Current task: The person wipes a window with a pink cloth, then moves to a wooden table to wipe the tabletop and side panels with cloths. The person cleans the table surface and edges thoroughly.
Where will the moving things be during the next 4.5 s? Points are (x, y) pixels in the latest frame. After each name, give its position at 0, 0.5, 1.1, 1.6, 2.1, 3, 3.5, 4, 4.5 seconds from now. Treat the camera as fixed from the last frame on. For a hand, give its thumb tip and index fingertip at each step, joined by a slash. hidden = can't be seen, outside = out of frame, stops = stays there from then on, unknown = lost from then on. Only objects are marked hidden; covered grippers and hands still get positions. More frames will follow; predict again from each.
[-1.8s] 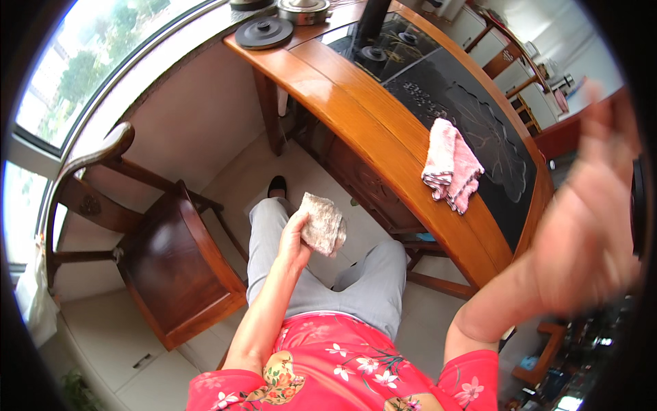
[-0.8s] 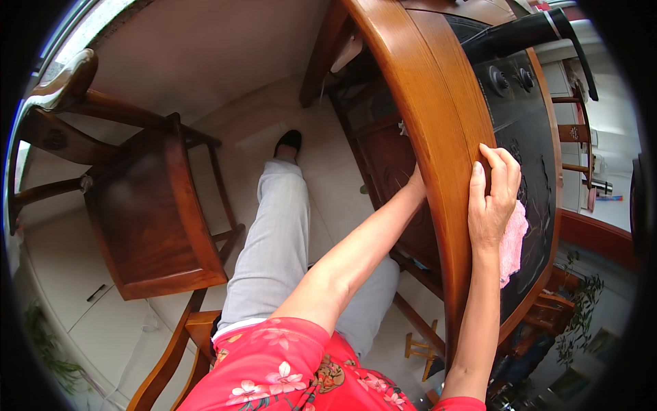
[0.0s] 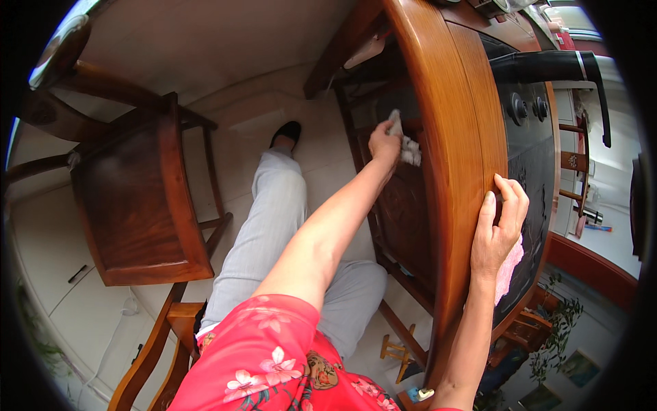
off-white cleaning rag: (404, 142) (405, 73) (376, 106) (358, 117) (348, 117) (366, 132) (419, 120) hidden hidden
left hand: (400, 130)/(392, 117) (443, 92)/(433, 77) (382, 107)/(373, 98) (364, 119)/(358, 112) (354, 123)/(354, 111) (367, 145)/(374, 132) (434, 151)/(437, 125) (468, 188)/(472, 180) (463, 204)/(467, 197)
right hand: (492, 196)/(499, 179) (493, 203)/(501, 183) (494, 216)/(503, 190) (496, 234)/(506, 208) (494, 223)/(504, 205) (501, 230)/(506, 208) (499, 221)/(507, 194) (498, 204)/(505, 183) (498, 202)/(505, 183)

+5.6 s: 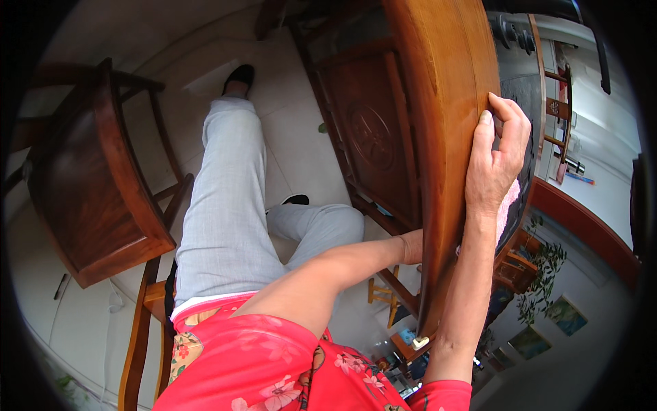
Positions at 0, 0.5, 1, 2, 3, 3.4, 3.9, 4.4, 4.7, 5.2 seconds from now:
off-white cleaning rag: hidden hidden (379, 39) (383, 68) (402, 168) (410, 200) (409, 188) (395, 124) (369, 71) (381, 91)
left hand: (460, 257)/(475, 244) (441, 200)/(458, 186) (384, 70)/(387, 48) (391, 118)/(408, 91) (411, 213)/(424, 189) (417, 234)/(429, 222) (408, 216)/(419, 211) (381, 132)/(385, 122) (389, 97)/(383, 76) (389, 110)/(388, 93)

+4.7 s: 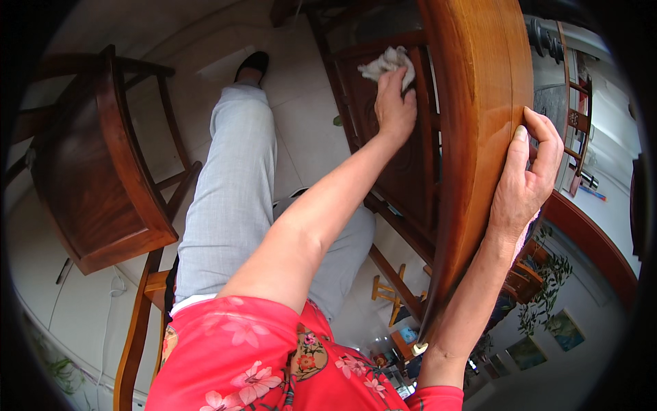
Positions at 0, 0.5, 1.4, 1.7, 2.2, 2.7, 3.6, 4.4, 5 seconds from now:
off-white cleaning rag: (390, 65) (402, 87) (403, 89) (397, 65) (416, 145) (414, 130) (404, 215) (408, 194) (402, 155)
left hand: (410, 94)/(405, 71) (409, 108)/(409, 90) (410, 111)/(408, 89) (408, 82)/(403, 60) (414, 147)/(421, 132) (415, 130)/(420, 122) (396, 186)/(407, 197) (408, 181)/(412, 186) (412, 153)/(407, 150)

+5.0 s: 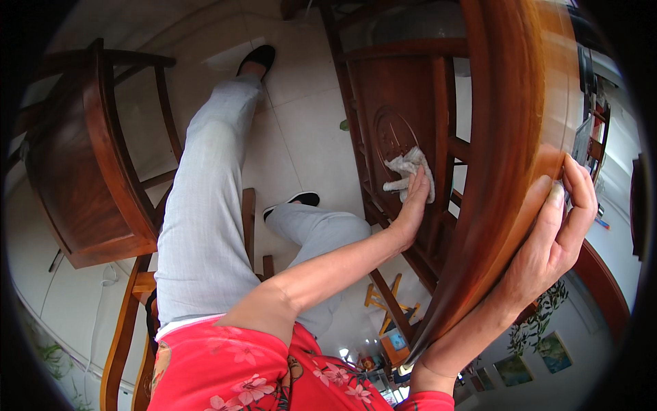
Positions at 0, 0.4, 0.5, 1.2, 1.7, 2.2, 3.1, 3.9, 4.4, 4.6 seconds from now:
off-white cleaning rag: (411, 172) (372, 127) (374, 146) (378, 137) (379, 118) (365, 141) (385, 122) (395, 99) (347, 79) (348, 78)
left hand: (422, 173)/(417, 166) (385, 122)/(382, 126) (384, 134)/(383, 150) (391, 136)/(387, 136) (403, 119)/(390, 111) (371, 129)/(373, 140) (408, 127)/(395, 118) (422, 121)/(406, 99) (363, 71)/(356, 73) (362, 78)/(354, 74)
right hand: (561, 193)/(571, 160) (562, 198)/(572, 162) (563, 199)/(573, 162) (561, 194)/(570, 157) (560, 196)/(568, 158) (562, 203)/(568, 163) (561, 210)/(572, 171) (558, 207)/(570, 168) (558, 202)/(561, 173) (561, 215)/(571, 193)

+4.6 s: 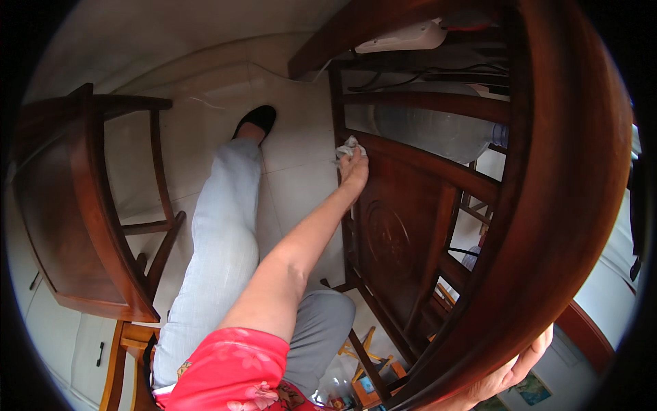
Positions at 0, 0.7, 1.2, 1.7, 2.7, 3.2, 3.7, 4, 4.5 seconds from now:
off-white cleaning rag: (349, 151) (355, 214) (356, 189) (370, 164) (342, 146) (355, 233) (347, 238) (348, 174) outside
left hand: (363, 155)/(354, 146) (361, 220)/(354, 204) (361, 185)/(352, 171) (388, 181)/(376, 160) (349, 155)/(346, 143) (363, 241)/(360, 227) (339, 225)/(342, 223) (339, 177)/(327, 140) outside
right hand: (528, 334)/(541, 314) (526, 339)/(544, 319) (519, 338)/(536, 319) (524, 340)/(540, 323) (523, 337)/(538, 317) (524, 340)/(539, 319) (517, 324)/(535, 307) (514, 318)/(530, 306) (516, 316)/(533, 305)

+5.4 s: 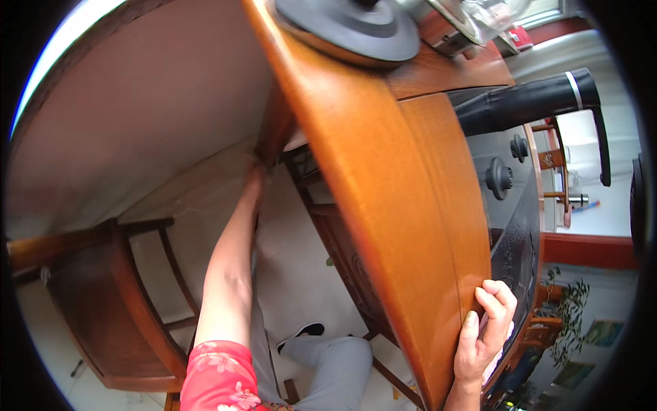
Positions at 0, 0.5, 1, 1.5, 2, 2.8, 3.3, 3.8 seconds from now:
off-white cleaning rag: (257, 161) (258, 143) (230, 139) (386, 82) (449, 210) (404, 70) (377, 80) (396, 170)
left hand: (262, 164)/(262, 158) (268, 155)/(255, 133) (229, 144)/(216, 111) (399, 158)/(406, 123) (438, 269)/(453, 239) (430, 127)/(425, 97) (407, 153)/(401, 113) (422, 235)/(414, 200)
right hand: (468, 319)/(479, 294) (464, 309)/(473, 291) (458, 293)/(468, 282) (449, 286)/(461, 277) (467, 275)/(476, 271) (467, 270)/(467, 269) (464, 267)/(465, 267) (479, 272)/(490, 263)

